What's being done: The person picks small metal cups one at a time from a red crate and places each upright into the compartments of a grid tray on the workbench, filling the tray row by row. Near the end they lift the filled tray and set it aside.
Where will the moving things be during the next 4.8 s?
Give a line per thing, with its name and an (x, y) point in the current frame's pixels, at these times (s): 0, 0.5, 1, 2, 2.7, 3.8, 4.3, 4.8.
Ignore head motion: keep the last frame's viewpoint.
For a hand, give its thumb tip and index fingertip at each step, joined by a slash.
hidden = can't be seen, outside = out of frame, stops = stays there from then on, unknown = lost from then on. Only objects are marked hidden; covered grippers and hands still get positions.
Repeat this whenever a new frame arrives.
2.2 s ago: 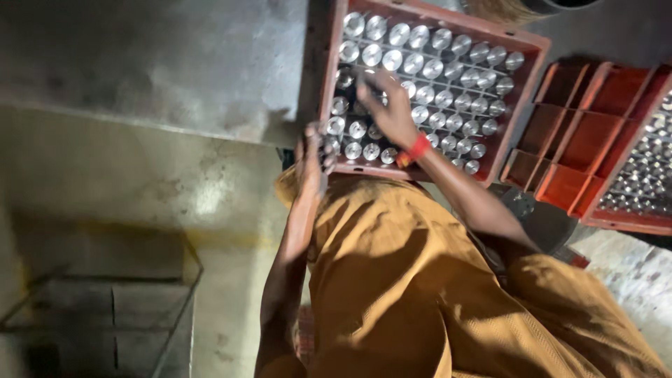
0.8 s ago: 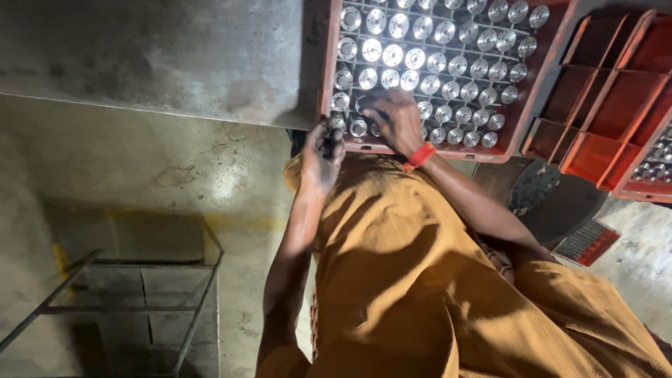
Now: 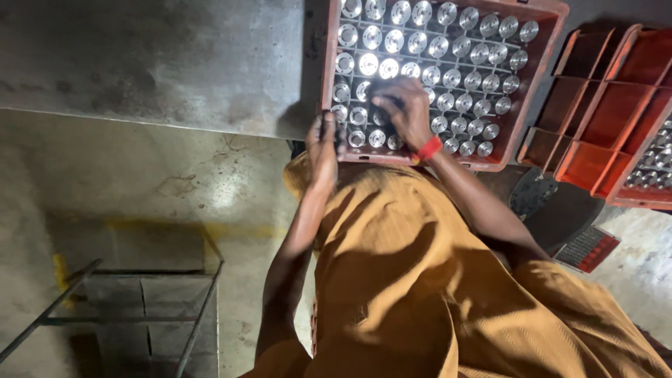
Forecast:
handful of small dark metal parts: (335, 136) (345, 122) (333, 127) (339, 119) (337, 127) hidden hidden hidden
left hand: (333, 115)/(343, 119) (341, 112)/(345, 98) (331, 105)/(338, 105) (347, 109)/(347, 91) (343, 103)/(355, 93) (322, 117)/(310, 110) (304, 89)/(274, 84) (305, 96)/(279, 94)
right hand: (372, 98)/(375, 94) (359, 123)/(351, 108) (370, 60)/(376, 57) (366, 82)/(360, 70) (378, 3)/outside (406, 97)/(405, 95) unknown

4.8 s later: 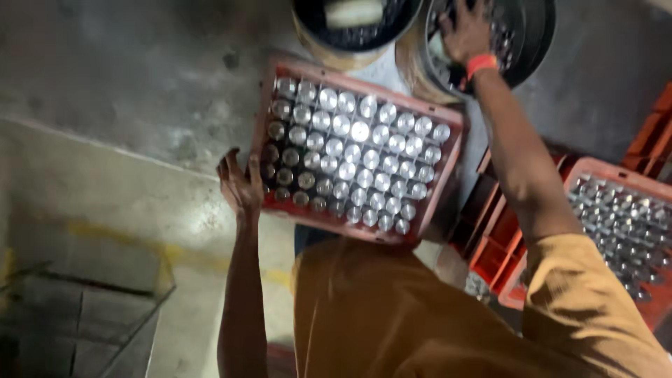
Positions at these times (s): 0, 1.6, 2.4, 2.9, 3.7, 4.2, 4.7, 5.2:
handful of small dark metal parts: hidden hidden (308, 196) (289, 193) (305, 195) (295, 191) (302, 184) (270, 185)
left hand: (255, 151)/(235, 145) (257, 154)/(243, 148) (293, 176)/(309, 178) (288, 176)/(297, 181) (306, 176)/(306, 183) (301, 172)/(304, 176) (298, 160)/(308, 168) (262, 169)/(272, 172)

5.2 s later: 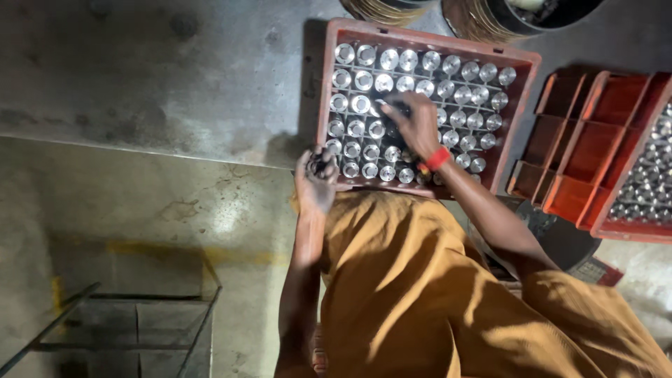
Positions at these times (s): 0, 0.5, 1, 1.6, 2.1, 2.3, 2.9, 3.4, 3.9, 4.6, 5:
handful of small dark metal parts: (319, 166) (305, 182) (310, 176) (324, 169) (327, 170) (324, 170) (345, 163) (341, 162) (349, 180) (378, 183) (357, 186)
left hand: (309, 151)/(320, 152) (292, 169)/(303, 165) (295, 168)/(308, 162) (310, 153)/(318, 152) (321, 148)/(333, 147) (322, 146)/(333, 144) (341, 143)/(353, 133) (339, 142)/(352, 140) (351, 157)/(352, 159) (381, 177)/(379, 158) (360, 165)/(366, 165)
right hand: (381, 110)/(384, 104) (361, 133)/(338, 133) (356, 127)/(337, 131) (395, 105)/(399, 97) (389, 88)/(394, 84) (381, 78)/(390, 72) (389, 93)/(394, 82) (393, 70)/(396, 63) (388, 171)/(389, 162) (391, 183)/(387, 166) (406, 178)/(408, 172)

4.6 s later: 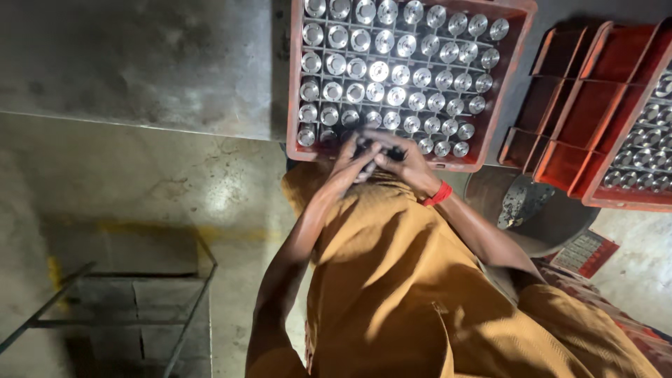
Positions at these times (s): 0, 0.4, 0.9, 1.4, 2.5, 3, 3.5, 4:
handful of small dark metal parts: (363, 155) (342, 158) (365, 155) (356, 154) (378, 149) (394, 152) (383, 150) hidden
left hand: (366, 148)/(365, 129) (344, 136)/(351, 136) (369, 146)/(373, 131) (359, 135)/(364, 133) (389, 135)/(397, 133) (402, 147)/(406, 140) (402, 138)/(407, 133) (383, 141)/(384, 132)
right hand: (375, 154)/(372, 136) (393, 149)/(396, 143) (385, 150)/(383, 136) (405, 154)/(408, 148) (413, 148)/(421, 143) (429, 151)/(430, 141) (436, 146)/(437, 140) (451, 158)/(451, 151)

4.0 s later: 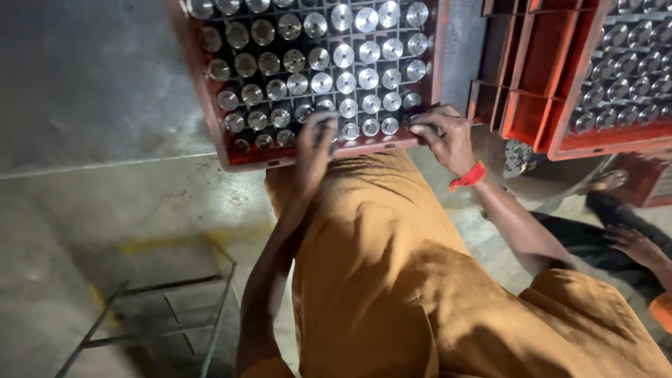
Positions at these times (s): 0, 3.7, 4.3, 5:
handful of small dark metal parts: hidden hidden (302, 141) (330, 134)
left hand: (335, 127)/(336, 116) (289, 108)/(280, 109) (291, 117)/(309, 113) (305, 104)/(330, 98)

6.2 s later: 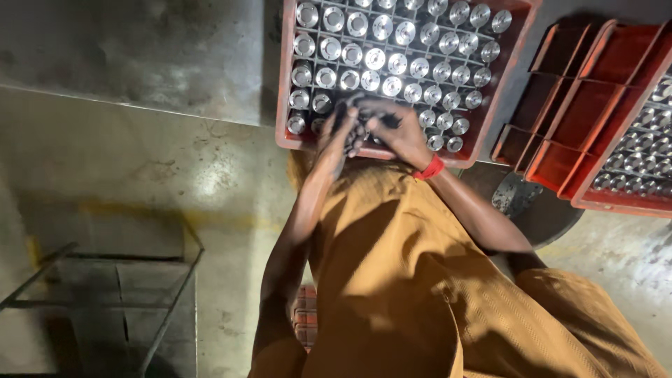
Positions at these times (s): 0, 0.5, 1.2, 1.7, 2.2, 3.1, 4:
handful of small dark metal parts: (353, 134) (334, 123) (334, 121) (357, 117) (334, 113) (360, 116) (364, 124)
left hand: (344, 111)/(351, 108) (331, 101)/(342, 101) (330, 98)/(345, 102) (350, 98)/(352, 85) (325, 89)/(338, 94) (349, 84)/(360, 99) (364, 102)/(367, 98)
right hand: (365, 122)/(364, 106) (371, 81)/(376, 77) (380, 71)/(384, 63) (370, 97)/(366, 88) (394, 36)/(400, 26) (378, 71)/(378, 60) (375, 111)/(375, 100)

